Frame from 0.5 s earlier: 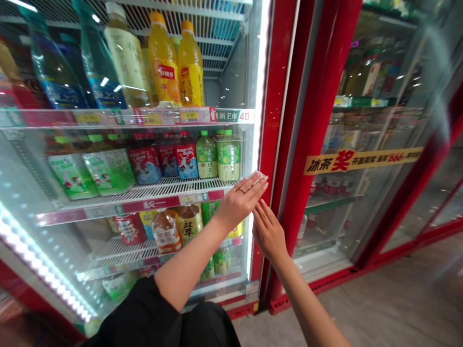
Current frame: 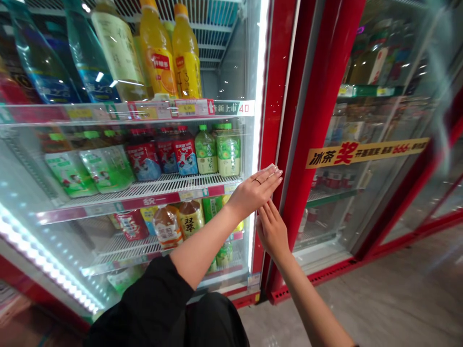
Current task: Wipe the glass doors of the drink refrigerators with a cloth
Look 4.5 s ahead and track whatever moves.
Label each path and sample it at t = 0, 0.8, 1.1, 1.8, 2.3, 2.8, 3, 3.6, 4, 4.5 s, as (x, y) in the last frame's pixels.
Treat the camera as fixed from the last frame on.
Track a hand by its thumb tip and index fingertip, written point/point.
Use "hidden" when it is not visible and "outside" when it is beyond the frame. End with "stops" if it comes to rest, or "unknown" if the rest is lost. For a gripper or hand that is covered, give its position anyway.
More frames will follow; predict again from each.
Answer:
small white cloth: (273, 173) (252, 176) (238, 189) (218, 190) (257, 178) (275, 167) (261, 181) (233, 193) (219, 191) (206, 186)
left hand: (266, 187)/(281, 178) (246, 192)/(260, 182) (231, 201)/(246, 192) (211, 204)/(228, 195) (249, 195)/(267, 184) (268, 184)/(284, 173) (255, 196)/(269, 189) (226, 205)/(245, 195) (213, 208)/(230, 196) (202, 203)/(217, 190)
right hand: (262, 217)/(260, 202) (257, 227)/(255, 208) (246, 226)/(247, 208) (234, 214)/(243, 197) (252, 212)/(263, 195) (254, 215)/(263, 197) (254, 214)/(263, 198) (240, 221)/(245, 204) (222, 224)/(226, 207) (211, 226)/(214, 209)

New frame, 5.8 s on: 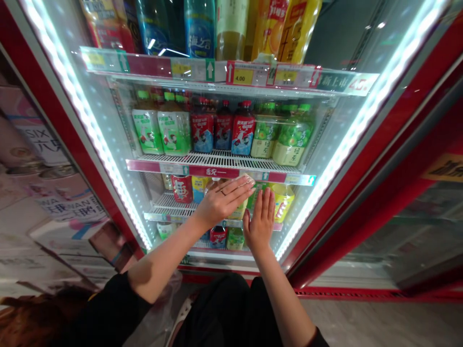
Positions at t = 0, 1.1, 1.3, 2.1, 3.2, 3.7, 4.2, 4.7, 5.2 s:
small white cloth: (247, 182) (216, 173) (201, 161) (186, 165) (162, 160) (153, 152) (146, 146) (157, 145) (157, 160)
left hand: (239, 196)/(256, 188) (213, 189)/(227, 177) (199, 177)/(211, 163) (187, 181)/(190, 166) (169, 175)/(164, 159) (160, 169)/(155, 151) (154, 165)/(148, 146) (163, 165)/(158, 144) (162, 173)/(158, 156)
right hand: (247, 209)/(259, 193) (227, 190)/(230, 168) (227, 191)/(227, 169) (209, 189)/(203, 168) (208, 190)/(207, 168) (205, 190)/(206, 166) (187, 182)/(181, 160) stops

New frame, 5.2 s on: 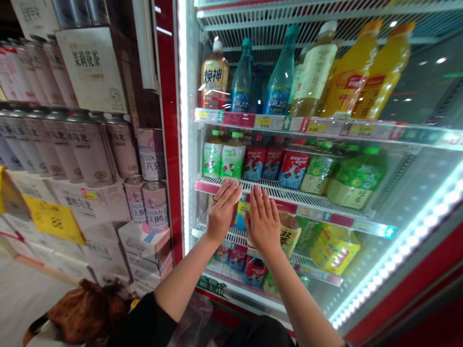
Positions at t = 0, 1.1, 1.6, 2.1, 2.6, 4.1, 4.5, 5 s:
small white cloth: (234, 188) (213, 193) (195, 190) (177, 174) (174, 170) (188, 194) (179, 200) (185, 196)
left hand: (231, 199)/(241, 187) (212, 205)/(218, 191) (197, 200)/(201, 185) (178, 183)/(179, 166) (174, 179)/(176, 162) (188, 203)/(193, 187) (182, 207)/(180, 191) (184, 203)/(185, 185)
right hand: (247, 210)/(252, 192) (236, 206)/(238, 188) (228, 207)/(224, 187) (227, 207)/(223, 188) (226, 207)/(223, 188) (226, 208)/(223, 189) (226, 218)/(224, 202) (228, 224)/(224, 207)

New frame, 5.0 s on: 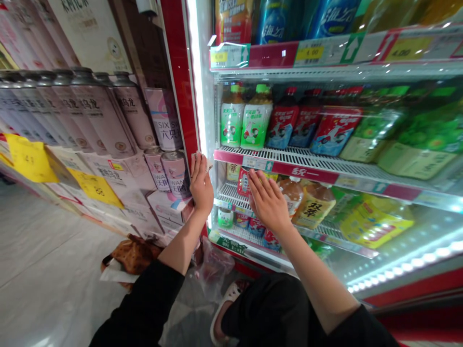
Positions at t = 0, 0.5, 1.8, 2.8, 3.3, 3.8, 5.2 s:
small white cloth: (204, 165) (205, 153) (254, 180) (289, 169) (316, 168) (325, 169) (329, 187)
left hand: (204, 172)/(204, 153) (204, 162)/(207, 141) (246, 191)/(260, 179) (279, 181)/(305, 167) (304, 185)/(337, 170) (318, 185)/(344, 175) (323, 205)/(356, 197)
right hand: (251, 193)/(248, 175) (253, 198)/(249, 178) (280, 208)/(275, 186) (317, 217)/(330, 201) (337, 213)/(350, 196) (346, 218)/(364, 199) (356, 225)/(375, 208)

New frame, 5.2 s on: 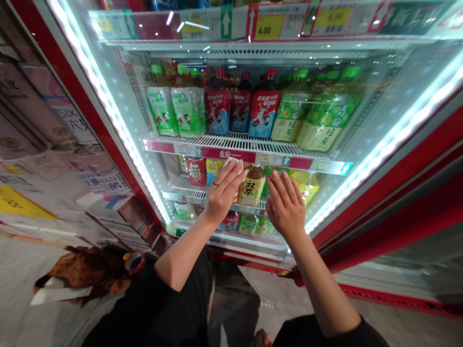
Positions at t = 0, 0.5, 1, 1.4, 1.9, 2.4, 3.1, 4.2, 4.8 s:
small white cloth: (235, 166) (247, 171) (259, 155) (266, 158) (277, 183) (289, 170) (302, 181) (363, 192) (379, 189)
left hand: (237, 183)/(249, 172) (246, 185)/(262, 174) (254, 175)/(276, 159) (261, 176)/(283, 161) (264, 198)/(293, 194) (277, 187)/(309, 180) (287, 194)/(323, 195) (340, 200)/(398, 199) (359, 203)/(407, 202)
right hand: (270, 197)/(269, 180) (276, 198)/(278, 179) (288, 202)/(288, 180) (291, 204)/(288, 179) (296, 203)/(298, 179) (300, 200)/(304, 176) (305, 205)/(300, 185) (349, 215)/(375, 193) (356, 217)/(387, 199)

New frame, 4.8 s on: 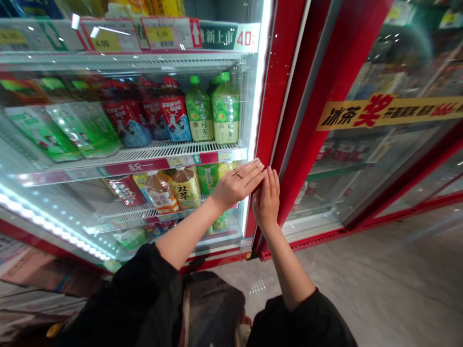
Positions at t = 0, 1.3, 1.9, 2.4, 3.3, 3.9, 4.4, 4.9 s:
small white cloth: (258, 165) (262, 144) (263, 157) (247, 175) (262, 177) (247, 182) (239, 170) (226, 169)
left hand: (252, 179)/(271, 170) (258, 161)/(273, 153) (259, 171)/(268, 167) (242, 186)/(254, 185) (256, 192)/(269, 186) (241, 194)/(256, 189) (234, 187)/(251, 178) (219, 185)/(238, 176)
right hand: (260, 190)/(266, 171) (262, 193)/(264, 173) (261, 197)/(257, 178) (262, 205)/(252, 189) (262, 210)/(253, 195) (256, 207)/(248, 190) (253, 204)/(247, 187) (244, 201)/(236, 185)

